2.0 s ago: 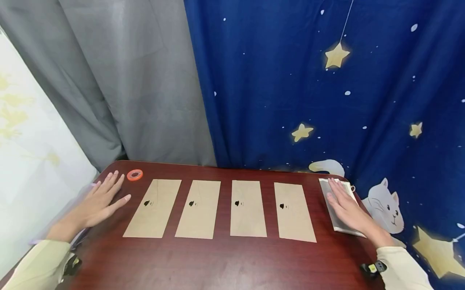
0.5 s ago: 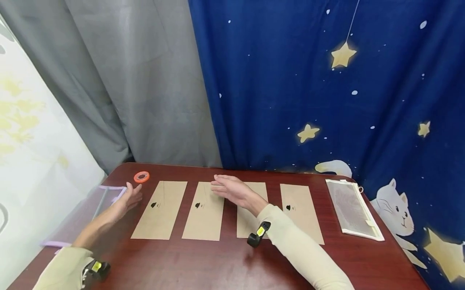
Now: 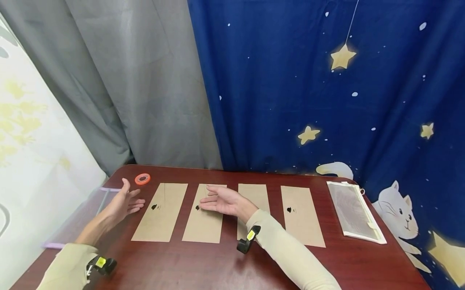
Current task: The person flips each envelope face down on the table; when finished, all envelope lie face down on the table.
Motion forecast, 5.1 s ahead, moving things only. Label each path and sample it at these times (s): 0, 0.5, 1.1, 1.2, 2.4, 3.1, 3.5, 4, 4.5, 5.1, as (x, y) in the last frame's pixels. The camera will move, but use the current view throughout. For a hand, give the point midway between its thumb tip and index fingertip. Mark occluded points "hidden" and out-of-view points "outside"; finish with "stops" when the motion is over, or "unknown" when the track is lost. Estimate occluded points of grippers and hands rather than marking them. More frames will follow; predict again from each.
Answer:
brown paper envelope: (161, 211) (161, 211) (161, 211) (161, 211) (163, 211) (165, 207) (165, 201) (165, 196) stops
left hand: (128, 185) (131, 184) (136, 184) (137, 184) (143, 189) (144, 187) (146, 187) (148, 186) (148, 181) (149, 178)
right hand: (203, 191) (195, 194) (188, 196) (187, 196) (179, 198) (177, 198) (177, 194) (178, 190) (179, 190) (177, 195)

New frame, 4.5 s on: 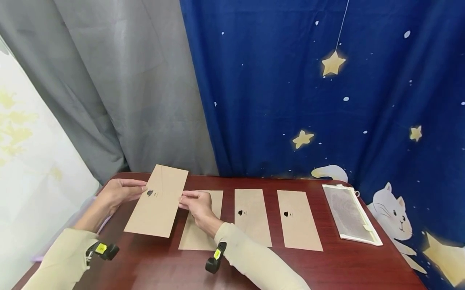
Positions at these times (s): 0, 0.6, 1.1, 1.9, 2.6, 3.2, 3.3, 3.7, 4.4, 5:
brown paper envelope: (158, 201) (158, 201) (156, 203) (164, 199) (165, 197) (168, 194) (168, 194) (162, 195) (158, 195) (155, 209)
left hand: (143, 188) (144, 185) (143, 183) (152, 180) (156, 178) (150, 194) (152, 195) (150, 196) (143, 190) (137, 201)
right hand: (175, 197) (173, 202) (171, 198) (150, 200) (156, 197) (167, 194) (166, 193) (167, 194) (169, 188) (173, 208)

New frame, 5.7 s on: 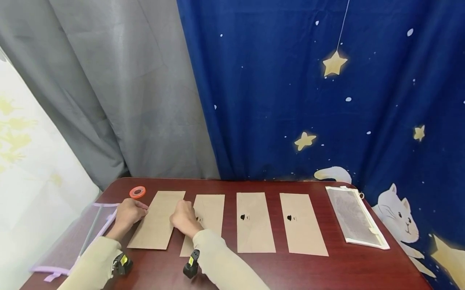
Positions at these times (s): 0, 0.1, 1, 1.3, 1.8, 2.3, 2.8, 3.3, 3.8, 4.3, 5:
brown paper envelope: (203, 225) (203, 225) (203, 225) (203, 225) (203, 225) (203, 225) (203, 224) (204, 217) (203, 211) stops
left hand: (140, 212) (141, 212) (153, 207) (169, 211) (181, 210) (182, 209) (182, 209) (184, 207) (183, 204) (182, 202) (186, 198)
right hand: (172, 217) (172, 217) (183, 208) (204, 200) (219, 207) (219, 208) (218, 209) (217, 209) (216, 204) (217, 202) (216, 207)

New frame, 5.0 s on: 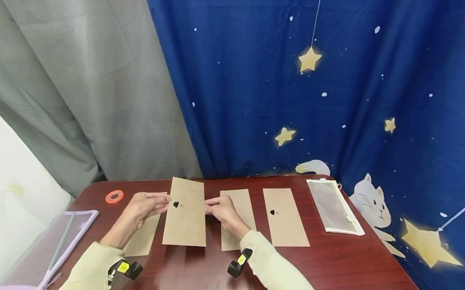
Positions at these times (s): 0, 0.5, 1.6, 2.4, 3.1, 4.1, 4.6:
brown paper envelope: (185, 212) (183, 213) (187, 206) (189, 203) (187, 199) (185, 205) (187, 218)
left hand: (167, 201) (166, 198) (173, 192) (174, 194) (176, 201) (165, 200) (168, 211)
right hand: (199, 208) (194, 212) (172, 211) (183, 198) (189, 195) (198, 199) (202, 215)

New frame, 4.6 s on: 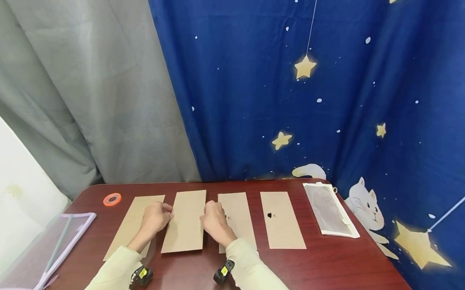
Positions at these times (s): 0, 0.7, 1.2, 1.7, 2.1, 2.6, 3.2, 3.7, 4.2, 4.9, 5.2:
brown paper envelope: (236, 222) (236, 222) (236, 222) (236, 222) (236, 222) (236, 222) (236, 222) (235, 222) (231, 220) (233, 210) (232, 208)
left hand: (166, 213) (165, 217) (165, 217) (168, 215) (184, 205) (205, 207) (205, 210) (209, 209) (207, 212) (210, 206) (209, 202)
right hand: (201, 217) (199, 222) (196, 220) (198, 219) (217, 207) (249, 205) (249, 207) (246, 208) (242, 209) (243, 204) (243, 201)

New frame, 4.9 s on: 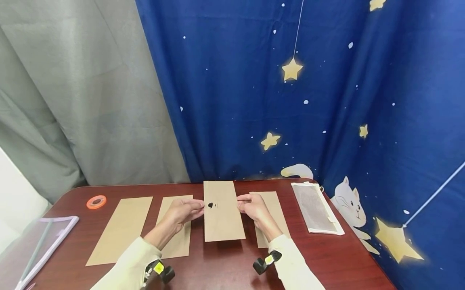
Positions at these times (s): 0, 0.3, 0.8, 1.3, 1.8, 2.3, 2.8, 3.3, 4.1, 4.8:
brown paper envelope: (222, 210) (221, 208) (220, 208) (221, 205) (219, 203) (216, 202) (220, 199) (222, 200) (223, 221) (222, 220)
left hand: (199, 207) (198, 202) (200, 199) (203, 196) (207, 196) (204, 205) (204, 203) (201, 200) (202, 219) (201, 220)
right hand: (232, 204) (232, 201) (230, 204) (206, 209) (210, 209) (214, 199) (224, 192) (233, 195) (233, 216) (232, 220)

